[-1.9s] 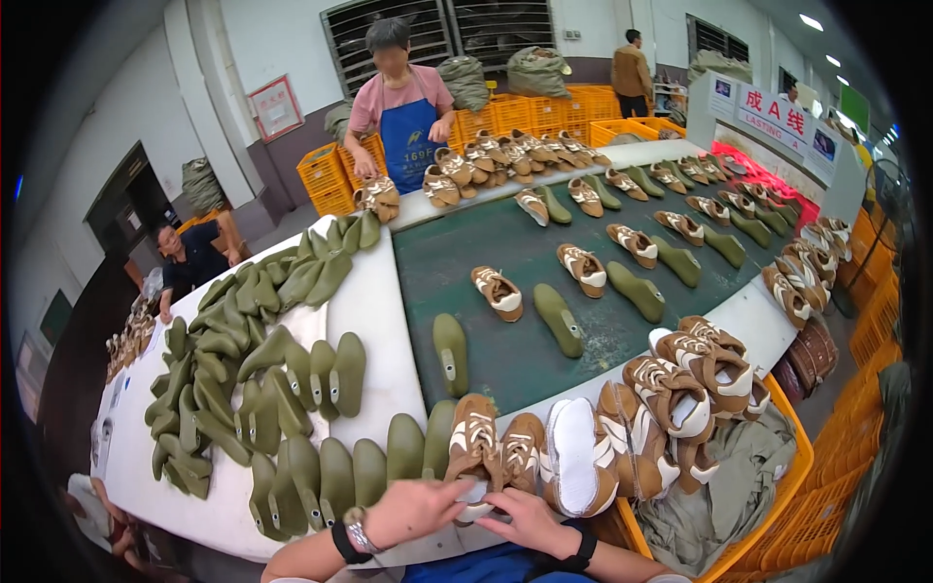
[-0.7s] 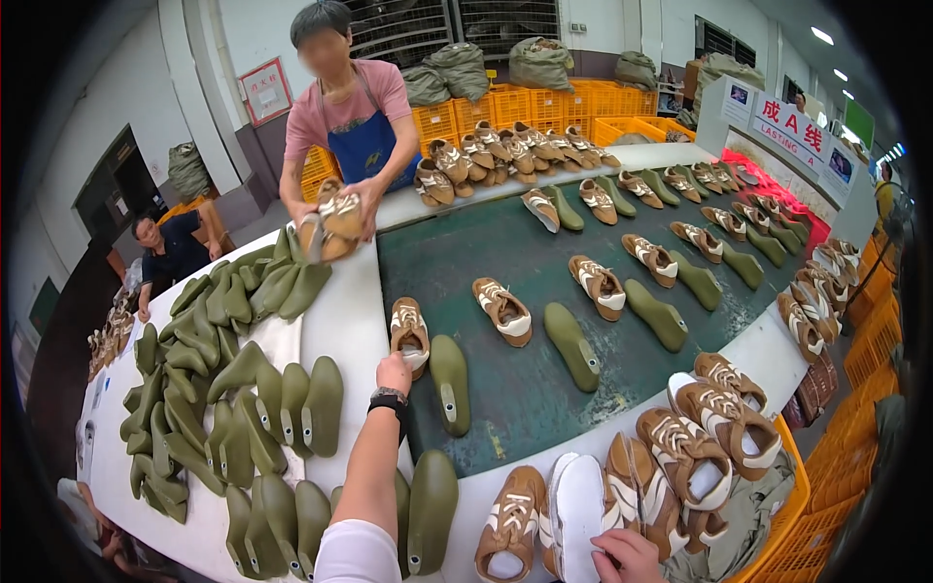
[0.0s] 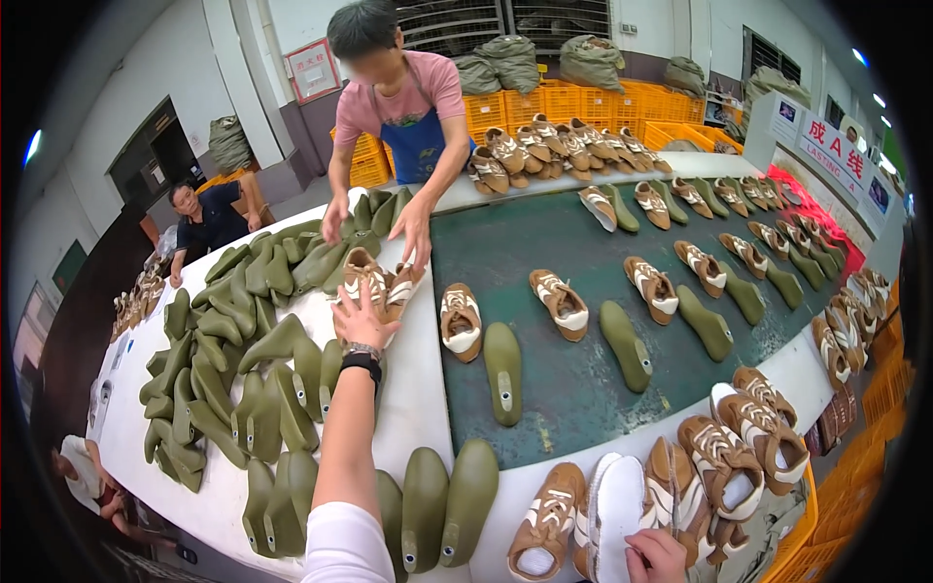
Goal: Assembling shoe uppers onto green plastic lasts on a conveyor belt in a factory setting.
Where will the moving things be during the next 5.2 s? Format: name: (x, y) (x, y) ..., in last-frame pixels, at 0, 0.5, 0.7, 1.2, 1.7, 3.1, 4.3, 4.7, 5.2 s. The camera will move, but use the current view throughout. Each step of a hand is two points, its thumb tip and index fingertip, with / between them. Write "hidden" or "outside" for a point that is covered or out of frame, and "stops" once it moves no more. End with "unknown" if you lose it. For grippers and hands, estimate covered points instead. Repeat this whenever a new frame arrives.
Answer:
bunch of brown and white shoe uppers: (376, 286) (375, 293) (380, 290) (367, 286) (433, 285) (361, 282) (181, 356) (154, 435) (171, 468)
brown and white shoe upper: hidden (421, 294) (422, 291) (433, 295) (454, 288) (391, 280) (279, 344) (211, 426) (221, 483)
brown and white shoe upper: hidden (351, 292) (354, 287) (338, 287) (338, 287) (338, 287) (338, 287) (338, 287) (389, 281)
left hand: (398, 330)/(367, 281) (412, 347)/(378, 305) (399, 347)/(377, 303) (364, 315)/(357, 303) (451, 349)/(422, 314) (357, 310)/(348, 313) (221, 399)/(217, 379) (187, 493)/(185, 479) (207, 540)/(213, 533)
right hand: (634, 551)/(634, 541) (624, 541)/(624, 532) (624, 541)/(624, 532) (625, 540)/(624, 532) (623, 538)/(623, 527) (623, 531)/(621, 522) (655, 427)/(643, 411) (409, 268)/(410, 266) (409, 312)/(407, 305)

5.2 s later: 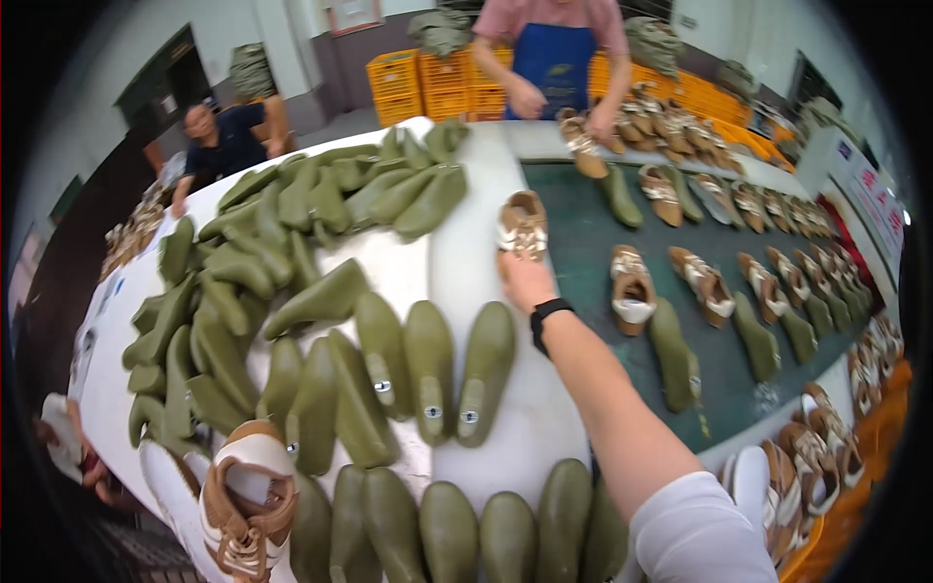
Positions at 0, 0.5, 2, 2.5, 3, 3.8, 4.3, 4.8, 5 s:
bunch of brown and white shoe uppers: (178, 503) outside outside outside stops
brown and white shoe upper: (248, 503) (506, 543) (756, 484) (756, 484) (756, 484) (756, 484) (795, 477) (774, 562) (753, 578)
brown and white shoe upper: (522, 233) hidden (802, 505) (786, 497) stops
green plastic shoe last: (606, 532) (606, 532) (606, 532) (606, 532) (639, 493) (713, 431) stops
left hand: (236, 582)/(240, 568) outside/(296, 548) outside outside (605, 527)/(613, 491) (680, 439)/(677, 406) (765, 519)/(777, 500) outside outside
right hand: (515, 274)/(513, 265) (905, 306)/(892, 274) (804, 465)/(817, 416) (817, 525)/(821, 496) outside outside outside (759, 578)/(779, 558) outside/(772, 577)

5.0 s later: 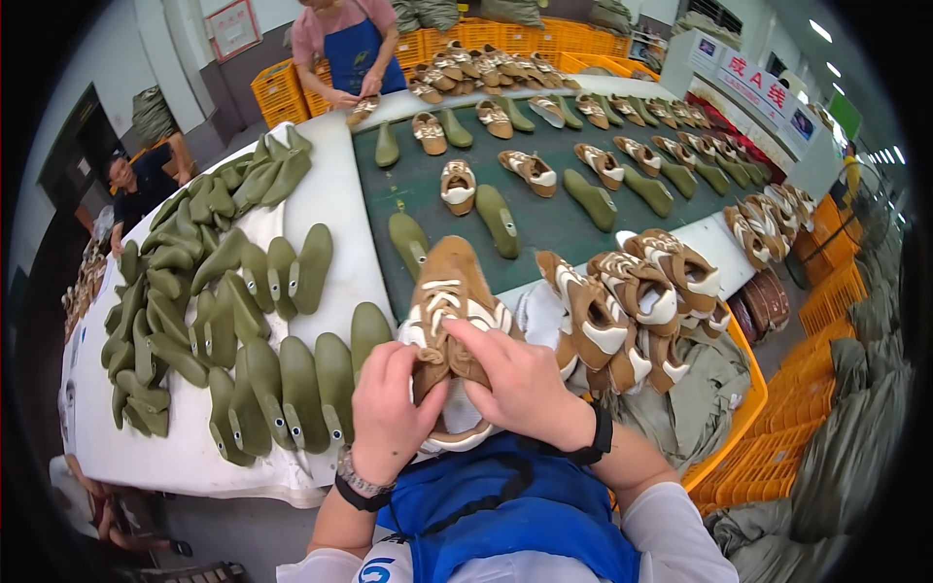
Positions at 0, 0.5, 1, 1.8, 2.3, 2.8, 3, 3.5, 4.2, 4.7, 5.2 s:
brown and white shoe upper: (453, 332) (452, 332) (461, 339) (450, 333) (456, 363) (450, 368) (447, 373) (440, 392) (421, 391) (440, 377) (442, 367)
left hand: (434, 380)/(417, 355) (422, 376)/(413, 360) (411, 369)/(404, 350) (434, 395)/(431, 365) (449, 411)/(445, 378) (446, 401)/(442, 387) (443, 402)/(443, 377) (436, 403)/(439, 387) (419, 398)/(418, 382) (425, 411)/(404, 368) (398, 396)/(369, 377)
right hand: (473, 374)/(451, 318) (470, 377)/(449, 352) (470, 400)/(449, 395) (459, 374)/(455, 356) (461, 370)/(452, 367) (455, 379)/(445, 378) (457, 385)/(453, 383) (455, 377)/(448, 377) (441, 426)/(431, 387) (455, 397)/(447, 382) (462, 415)/(451, 413)

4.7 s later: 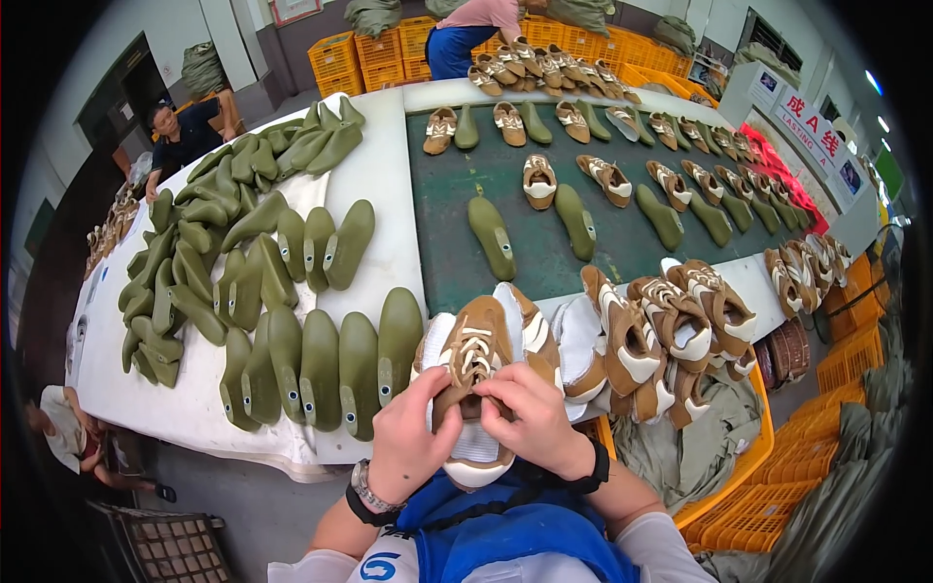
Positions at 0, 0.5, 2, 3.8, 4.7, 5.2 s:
brown and white shoe upper: (475, 382) (479, 374) (492, 343) (493, 192) stops
left hand: (452, 412)/(439, 366) (428, 394)/(402, 371) (487, 453)/(471, 399) (366, 421)/(357, 384) (384, 393)/(365, 373) (378, 391)/(363, 378)
right hand: (486, 403)/(481, 388) (489, 422)/(479, 419) (523, 366)/(533, 351) (596, 419)/(594, 410) (589, 471)/(597, 474) (590, 472)/(597, 467)

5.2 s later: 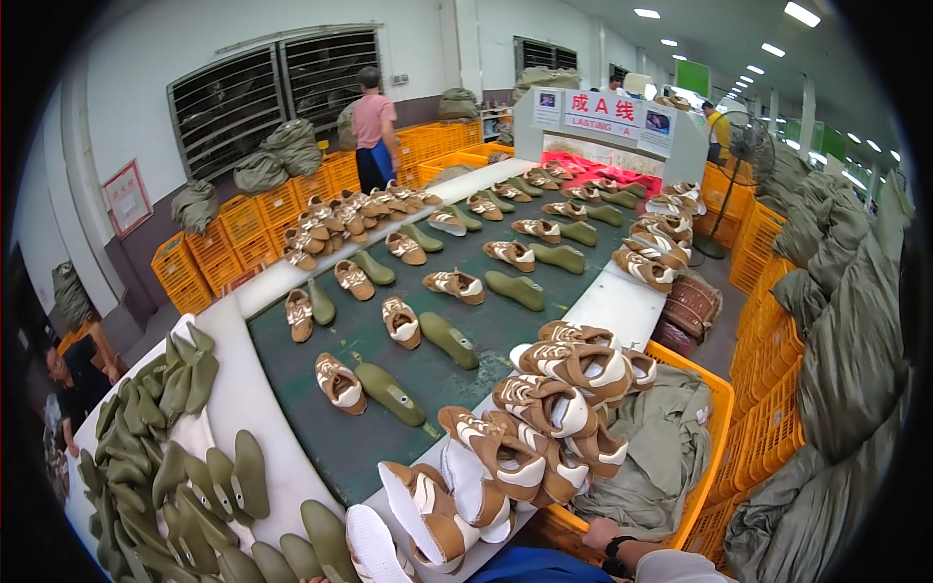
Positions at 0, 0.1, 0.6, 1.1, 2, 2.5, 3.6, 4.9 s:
green plastic shoe last: (302, 558) (302, 558) (302, 558) (302, 558) (302, 558) (302, 558) (302, 558) outside
left hand: outside/(326, 581) outside/(327, 581) outside/(307, 580) outside/(311, 581) outside/(311, 582) outside/(311, 581) outside/(309, 582) outside

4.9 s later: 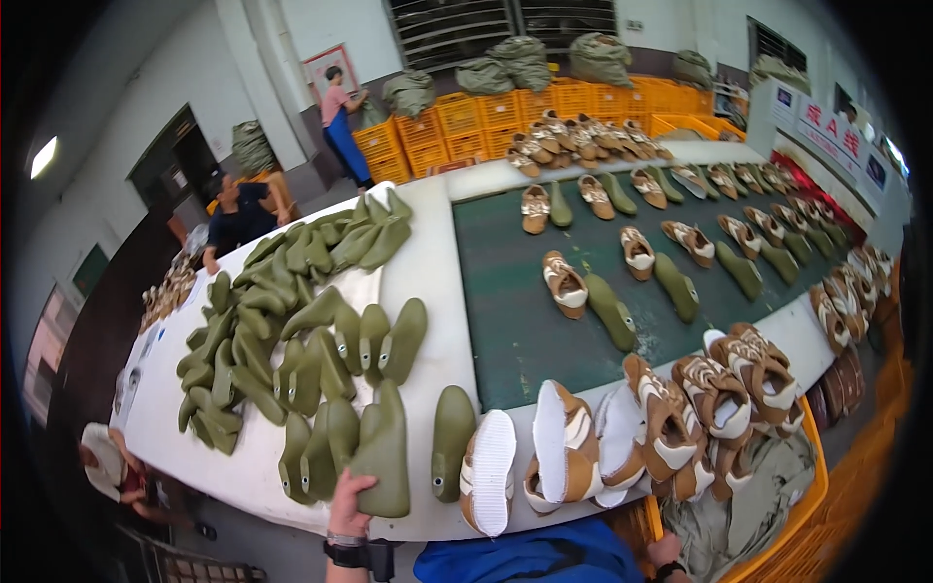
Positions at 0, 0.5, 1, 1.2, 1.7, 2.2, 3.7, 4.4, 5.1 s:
brown and white shoe upper: (564, 283) (564, 283) (564, 283) (564, 283) (564, 283) (564, 283) (564, 283) (568, 249) (600, 282)
green plastic shoe last: (382, 455) (483, 333) (509, 331) (512, 331) (527, 336) stops
left hand: (375, 480)/(370, 449) (478, 337)/(467, 317) (515, 339)/(498, 319) (517, 341)/(500, 319) (516, 375)/(512, 349) (567, 511)/(590, 472) (572, 333)/(581, 314) (541, 238)/(558, 252) (588, 308)/(588, 276)
right hand: (651, 542)/(659, 539) (644, 544)/(653, 543) (642, 550)/(648, 547) (640, 550)/(647, 548) (642, 545)/(650, 543) (646, 542)/(655, 538) (638, 561)/(642, 566) (625, 561)/(630, 563) (625, 553)/(635, 555)

